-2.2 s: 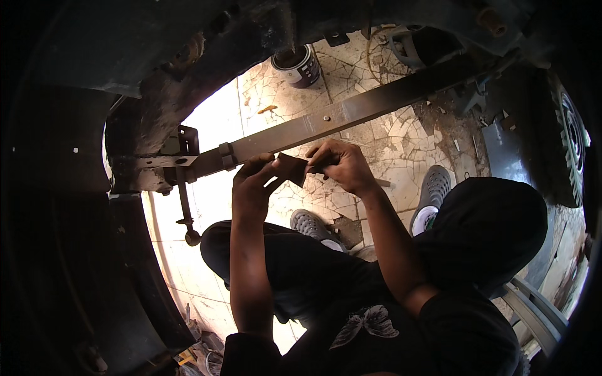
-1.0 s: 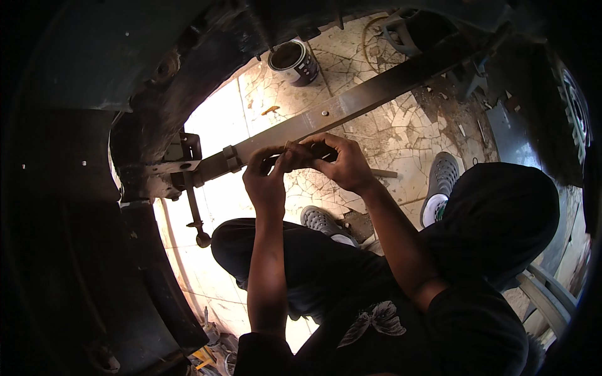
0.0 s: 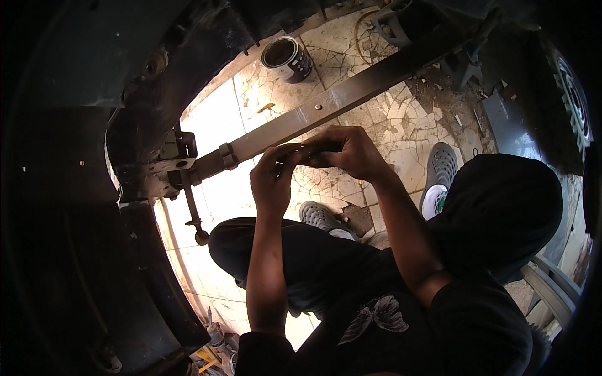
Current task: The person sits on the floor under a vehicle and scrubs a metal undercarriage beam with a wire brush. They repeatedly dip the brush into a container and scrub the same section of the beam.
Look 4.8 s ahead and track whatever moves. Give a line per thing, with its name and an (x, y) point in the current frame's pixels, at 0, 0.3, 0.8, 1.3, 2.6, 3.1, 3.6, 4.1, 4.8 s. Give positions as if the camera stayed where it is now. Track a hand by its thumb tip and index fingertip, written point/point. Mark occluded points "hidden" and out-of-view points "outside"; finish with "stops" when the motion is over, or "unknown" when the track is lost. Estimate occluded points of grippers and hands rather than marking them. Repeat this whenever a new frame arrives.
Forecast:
right hand: (311, 160)/(306, 144) (313, 161)/(308, 151) (314, 157)/(311, 150) (317, 154)/(315, 143) (313, 161)/(308, 157) (310, 168)/(307, 159) (312, 163)/(311, 153) (311, 165)/(314, 154) (312, 157)/(311, 145)

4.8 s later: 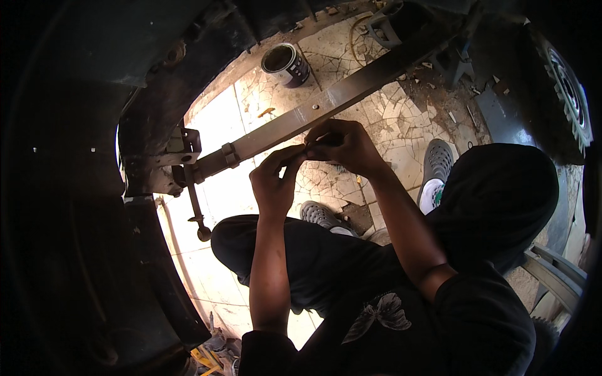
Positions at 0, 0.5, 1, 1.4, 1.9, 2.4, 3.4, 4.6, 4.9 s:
small piece of brown sandpaper: (309, 149) (304, 149) (291, 155) (284, 153) (290, 152) (313, 119) (297, 119) (309, 104) (291, 111)
left hand: (302, 157)/(298, 148) (300, 154)/(298, 146) (282, 150)/(281, 146) (283, 155)/(280, 145) (287, 158)/(283, 149) (312, 123)/(310, 113) (282, 160)/(279, 157) (247, 161)/(249, 152) (252, 151)/(254, 142)
right hand: (310, 151)/(308, 140) (308, 149)/(307, 145) (293, 157)/(291, 150) (288, 155)/(285, 146) (293, 156)/(289, 146) (321, 121)/(311, 115) (290, 125)/(288, 121) (303, 111)/(299, 109) (285, 121)/(285, 115)

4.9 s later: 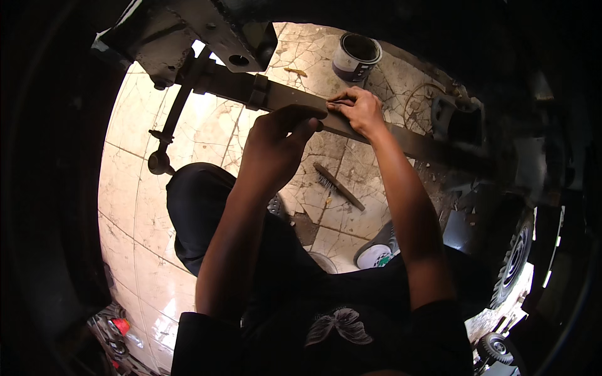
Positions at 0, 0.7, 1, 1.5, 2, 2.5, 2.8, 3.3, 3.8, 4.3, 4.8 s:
small piece of brown sandpaper: (340, 103) (334, 110) (347, 111) (353, 123) (339, 113) (317, 103) (361, 125) (341, 127) (393, 227) (380, 218) (369, 203)
left hand: (309, 123)/(312, 113) (289, 114)/(285, 99) (293, 136)/(288, 112) (285, 129)/(277, 103) (291, 136)/(288, 112) (293, 146)/(308, 119) (283, 173)/(314, 127) (293, 137)/(297, 102) (380, 230)/(384, 216) (374, 220)/(377, 210) (365, 200)/(367, 188)
right hand: (326, 106)/(329, 101) (329, 115)/(330, 108) (335, 114)/(335, 108) (345, 125)/(345, 120) (328, 118)/(335, 110) (298, 111)/(305, 106) (342, 126)/(350, 122) (327, 128)/(332, 121) (385, 228)/(394, 233) (374, 222)/(386, 220) (371, 214)/(375, 198)

